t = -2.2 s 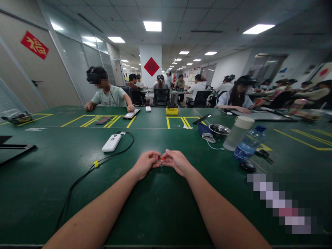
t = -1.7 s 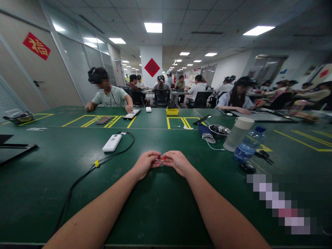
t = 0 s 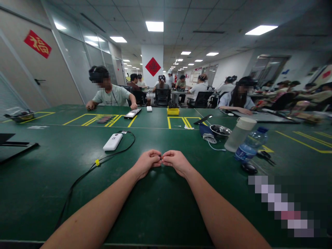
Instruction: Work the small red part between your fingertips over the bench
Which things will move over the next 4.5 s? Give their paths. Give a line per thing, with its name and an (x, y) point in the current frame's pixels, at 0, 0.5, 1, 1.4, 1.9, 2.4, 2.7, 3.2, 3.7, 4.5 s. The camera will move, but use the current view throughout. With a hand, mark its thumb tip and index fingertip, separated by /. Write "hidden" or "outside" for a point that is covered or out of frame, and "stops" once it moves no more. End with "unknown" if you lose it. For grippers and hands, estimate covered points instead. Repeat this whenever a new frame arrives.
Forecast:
right hand: (162, 159)/(163, 157) (168, 149)/(164, 155) (166, 151)/(164, 156) (165, 154)/(164, 156) (163, 159)/(163, 156) (165, 154)/(164, 157) (164, 156)/(164, 156) (163, 159)/(163, 156) (165, 152)/(163, 156) (164, 158)/(164, 157)

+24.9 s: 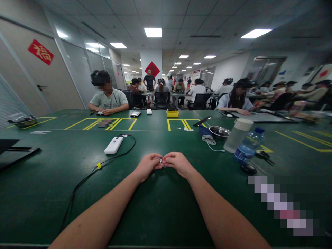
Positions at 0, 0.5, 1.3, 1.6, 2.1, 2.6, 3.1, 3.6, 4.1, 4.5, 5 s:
right hand: (165, 160)/(165, 158) (164, 160)/(164, 158) (165, 157)/(164, 158) (165, 158)/(164, 158) (165, 160)/(164, 158) (164, 161)/(164, 158) (164, 161)/(164, 158) (167, 153)/(164, 157) (165, 159)/(164, 158) (165, 157)/(164, 158) (165, 157)/(164, 158)

